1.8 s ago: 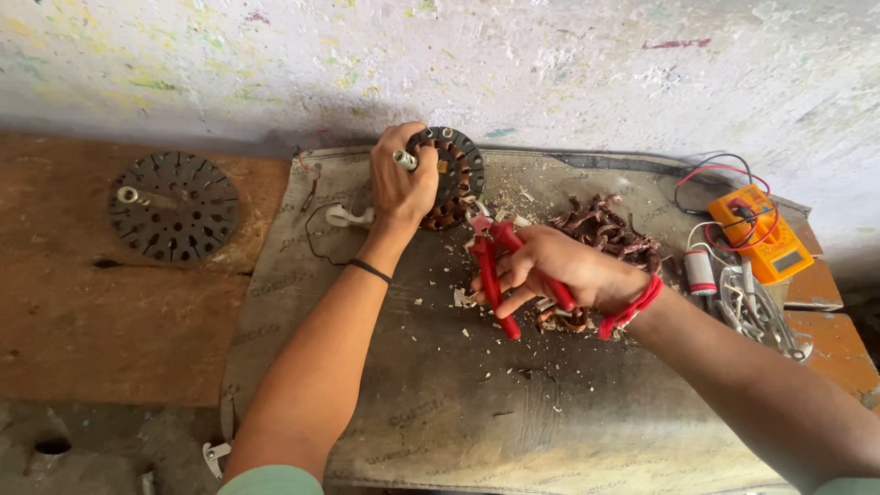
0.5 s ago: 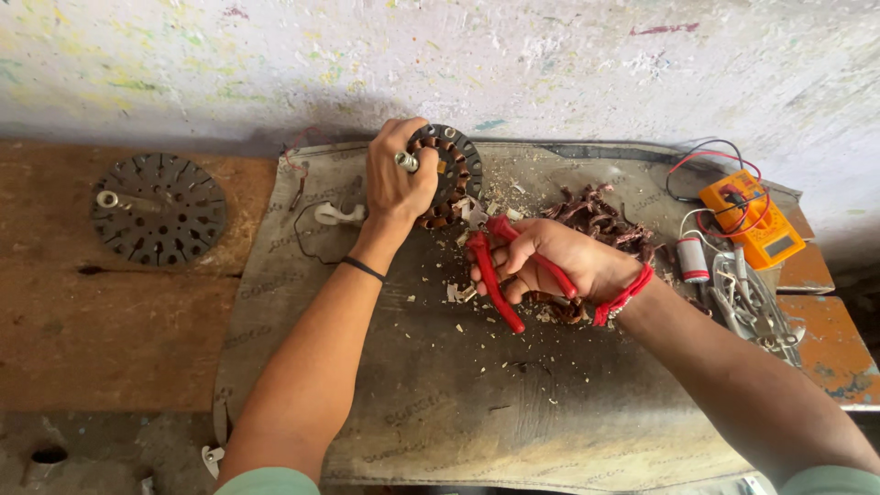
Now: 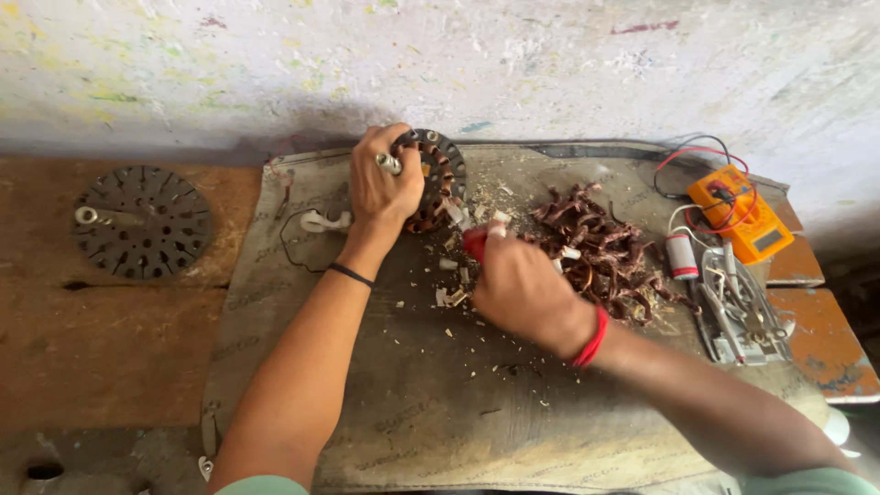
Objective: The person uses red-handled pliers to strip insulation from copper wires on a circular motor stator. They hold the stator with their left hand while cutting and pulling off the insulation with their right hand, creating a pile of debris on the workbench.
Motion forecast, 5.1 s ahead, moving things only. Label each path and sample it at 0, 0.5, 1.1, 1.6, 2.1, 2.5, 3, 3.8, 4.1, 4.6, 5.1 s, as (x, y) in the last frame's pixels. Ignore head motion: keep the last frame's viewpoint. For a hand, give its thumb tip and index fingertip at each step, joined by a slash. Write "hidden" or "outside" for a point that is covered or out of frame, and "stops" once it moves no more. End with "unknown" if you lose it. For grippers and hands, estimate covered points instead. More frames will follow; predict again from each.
red-handled cutting pliers: (478, 243) (509, 229) (581, 161) (577, 167) (574, 169) (578, 179) (606, 160) (619, 164) (585, 177) (571, 168) (520, 193)
round motor stator with copper windings: (424, 180) (425, 180) (448, 170) (432, 170) (434, 169) (433, 177) (433, 177) (433, 177) (433, 177) (433, 177) (423, 178)
left hand: (405, 145)/(410, 151) (419, 144)/(398, 138) (445, 154)/(438, 152) (461, 196)/(463, 170) (470, 193)/(474, 159) (404, 137)/(395, 118) (418, 153)/(405, 145) (448, 188)/(442, 197) (338, 113)/(341, 121) (393, 160)/(375, 88) (443, 145)/(399, 133)
right hand: (499, 259)/(493, 229) (528, 244)/(525, 245) (574, 181)/(558, 161) (571, 186)/(554, 169) (567, 186)/(549, 173) (571, 164)/(563, 163) (609, 146)/(598, 140) (634, 145)/(599, 155) (590, 169)/(568, 164) (563, 200)/(532, 169) (546, 228)/(523, 186)

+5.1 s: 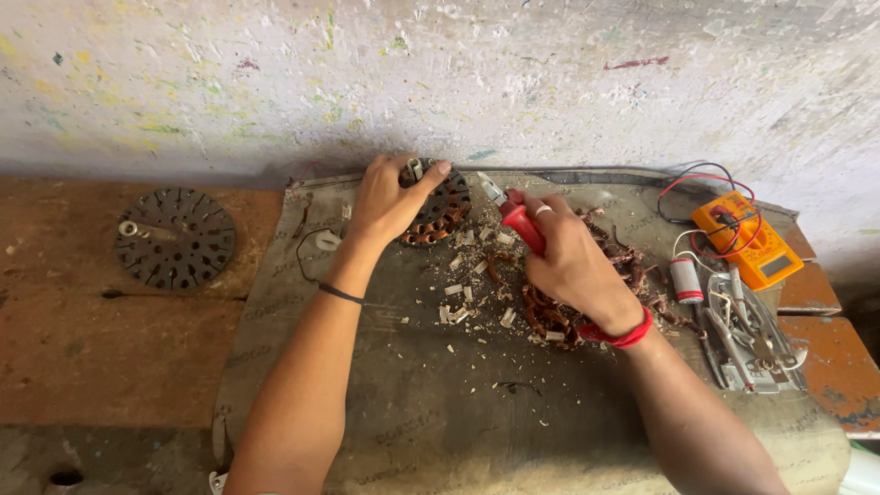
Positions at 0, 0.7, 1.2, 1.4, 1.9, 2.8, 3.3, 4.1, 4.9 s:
red-handled cutting pliers: (517, 216) (520, 225) (492, 229) (509, 235) (504, 221) (495, 216) (506, 235) (578, 240) (522, 250)
left hand: (447, 172)/(408, 160) (429, 158)/(395, 174) (423, 164)/(397, 177) (425, 167)/(397, 172) (419, 159)/(396, 171) (408, 167)/(399, 183) (408, 170)/(400, 183) (429, 176)/(403, 177) (433, 179)/(416, 175)
right hand: (542, 250)/(519, 210) (539, 251)/(514, 199) (511, 235)/(512, 223) (518, 239)/(521, 250) (508, 230)/(510, 205) (497, 225)/(494, 192) (532, 246)/(485, 233) (602, 263)/(560, 236) (544, 243)/(519, 255)

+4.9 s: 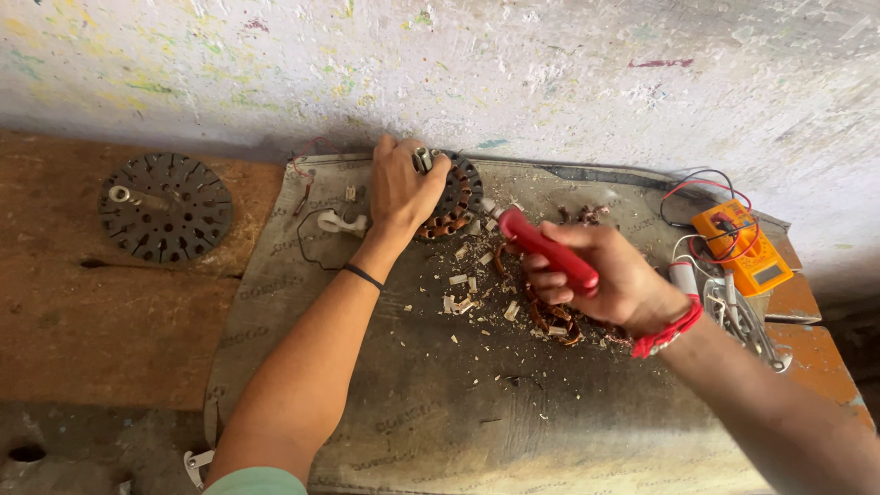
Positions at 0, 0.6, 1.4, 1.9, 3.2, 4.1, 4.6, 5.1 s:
red-handled cutting pliers: (532, 241) (509, 264) (509, 274) (509, 263) (500, 261) stops
left hand: (442, 161)/(422, 156) (451, 165)/(432, 167) (451, 167)/(434, 174) (433, 158)/(424, 164) (421, 156)/(420, 172) (418, 156)/(420, 166) (418, 150)/(419, 158) (424, 151)/(419, 164)
right hand: (556, 235)/(528, 246) (548, 283)/(508, 267) (537, 280)/(490, 272) (524, 282)/(506, 293) (509, 287)/(490, 287) (505, 291)/(497, 284) (500, 279)/(473, 263) (516, 289)/(509, 289)

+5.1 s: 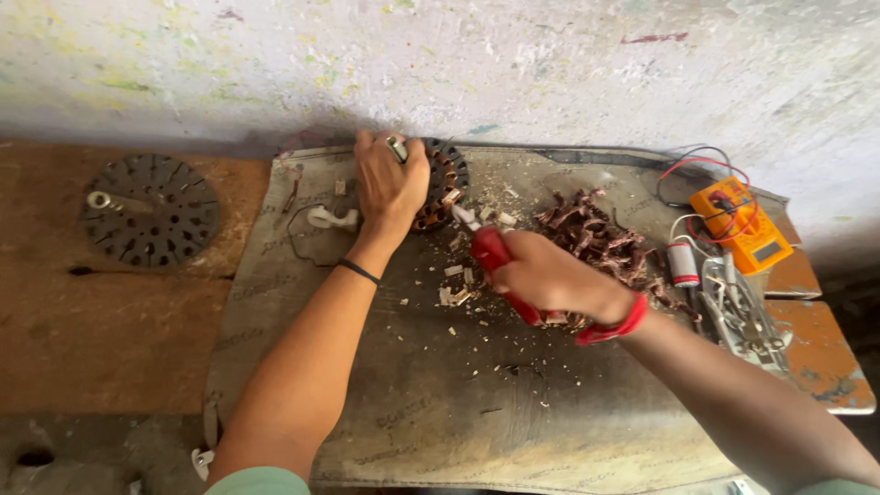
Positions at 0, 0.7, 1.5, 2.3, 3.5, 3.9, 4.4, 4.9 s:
red-handled cutting pliers: (491, 253) (628, 173) (627, 188) hidden (570, 174) (567, 201) (524, 228) (514, 210)
left hand: (409, 145)/(406, 158) (407, 145)/(400, 146) (410, 145)/(404, 149) (414, 143)/(409, 152) (433, 133)/(397, 154) (448, 154)/(401, 150) (453, 156)/(410, 134) (446, 155)/(407, 148)
right hand: (509, 280)/(503, 280) (621, 174)/(615, 164) (637, 176)/(609, 177) (747, 394)/(792, 334) (579, 216)/(567, 130) (566, 230)/(542, 169) (544, 248)/(522, 200) (532, 233)/(509, 181)

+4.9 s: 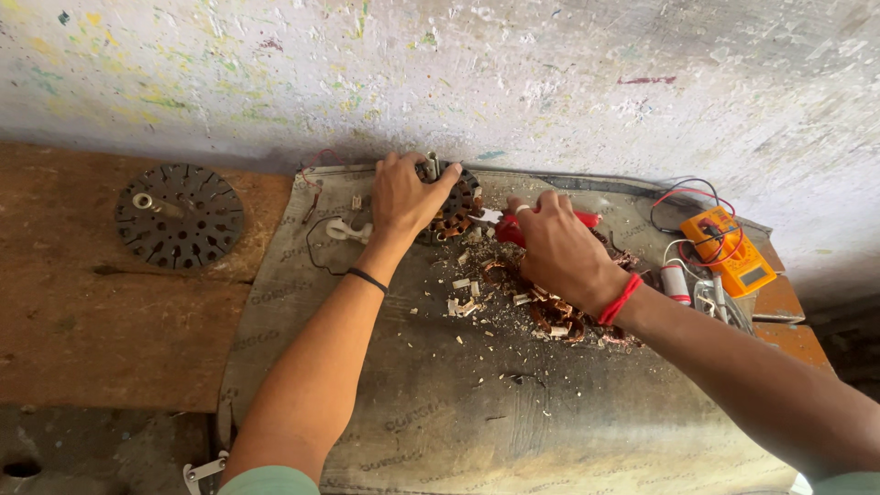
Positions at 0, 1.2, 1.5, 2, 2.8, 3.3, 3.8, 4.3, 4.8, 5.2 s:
red-handled cutting pliers: (520, 224) (511, 211) (527, 208) (507, 205) (516, 225) (517, 234) (532, 194) (516, 265) (492, 277) (497, 277)
left hand: (458, 172)/(421, 165) (451, 177)/(421, 168) (447, 177)/(420, 172) (441, 174)/(418, 170) (444, 176)/(419, 162) (434, 175)/(424, 175) (446, 177)/(434, 162) (444, 183)/(438, 166) (450, 189)/(453, 164) (450, 187)/(456, 172)
right hand: (536, 246)/(516, 198) (521, 222)/(519, 220) (534, 220)/(519, 226) (517, 209)/(527, 210) (535, 242)/(522, 238) (526, 233)/(505, 248) (554, 241)/(520, 171) (535, 305)/(495, 256) (522, 301)/(464, 268) (517, 275)/(467, 280)

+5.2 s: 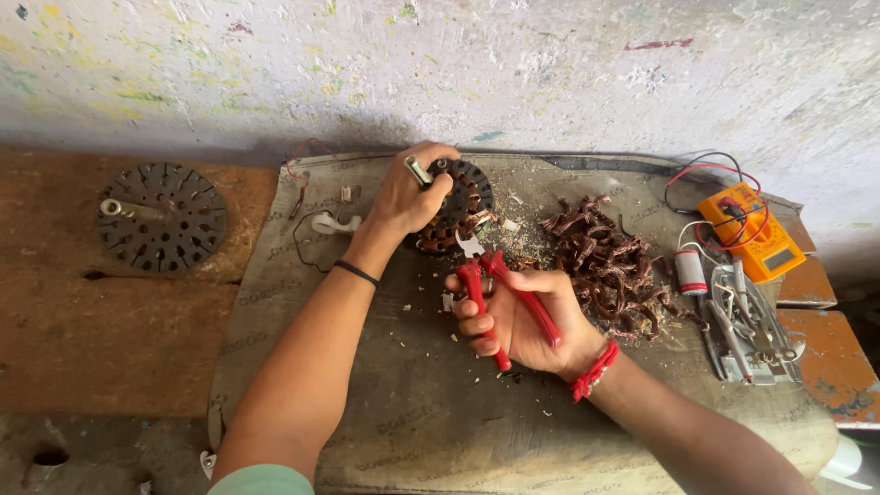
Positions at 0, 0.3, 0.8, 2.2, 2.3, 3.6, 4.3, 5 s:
red-handled cutting pliers: (490, 281) (504, 262) (486, 267) (646, 203) (649, 202) (671, 181) (703, 167) (623, 183)
round motor stator with copper windings: (447, 206) (443, 192) (442, 189) (438, 189) stops
copper coil piece with white insulation: (476, 223) (476, 207) (425, 255) (591, 227) (595, 227) hidden hidden hidden
left hand: (445, 179)/(452, 161) (430, 178)/(425, 150) (439, 168)/(412, 143) (434, 160)/(412, 149) (433, 160)/(412, 149) (431, 162)/(413, 153) (435, 158)/(413, 146) (431, 163)/(411, 156)
right hand: (512, 279)/(459, 284) (497, 292)/(498, 291) (514, 291)/(498, 284) (620, 183)/(671, 163) (622, 180)/(675, 166) (674, 168)/(668, 165) (674, 173)/(671, 160) (618, 216)/(602, 165)

